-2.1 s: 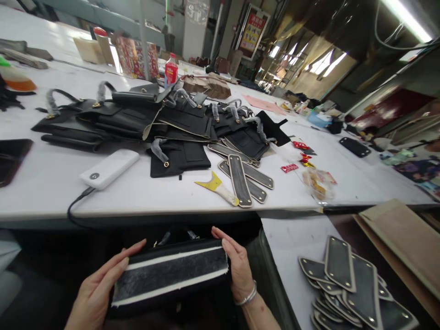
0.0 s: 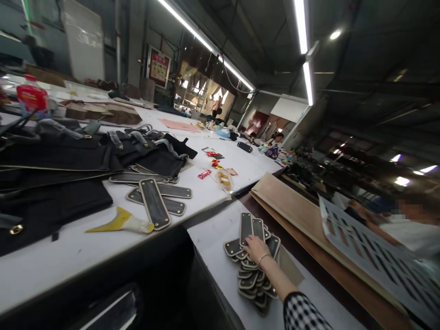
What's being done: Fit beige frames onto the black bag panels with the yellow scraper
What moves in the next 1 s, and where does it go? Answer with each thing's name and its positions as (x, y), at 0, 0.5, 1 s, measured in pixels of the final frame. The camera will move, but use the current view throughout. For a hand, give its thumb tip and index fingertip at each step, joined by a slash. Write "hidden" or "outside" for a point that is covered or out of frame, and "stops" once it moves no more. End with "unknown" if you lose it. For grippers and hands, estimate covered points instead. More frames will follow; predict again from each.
black studded base panel: (246, 229) (252, 212) (197, 215)
right hand: (243, 246)/(245, 242) (261, 214)/(264, 214) (215, 220)/(215, 210)

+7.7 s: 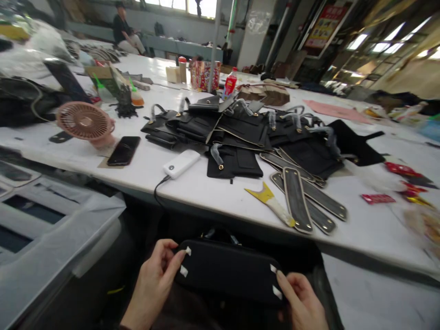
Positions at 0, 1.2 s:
left hand: (183, 251)/(176, 249) (200, 274)/(217, 256)
right hand: (279, 272)/(284, 285) (237, 289)/(247, 257)

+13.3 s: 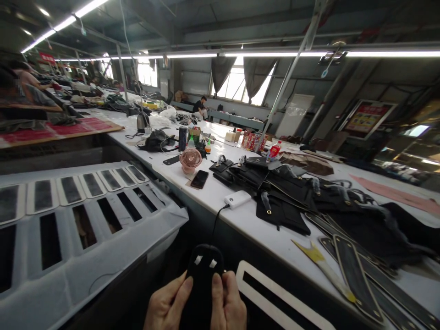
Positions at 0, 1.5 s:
black handbag with taped base: (203, 293) (153, 272)
black studded base panel: (202, 291) (155, 270)
left hand: (193, 283)/(199, 268) (152, 296)/(133, 269)

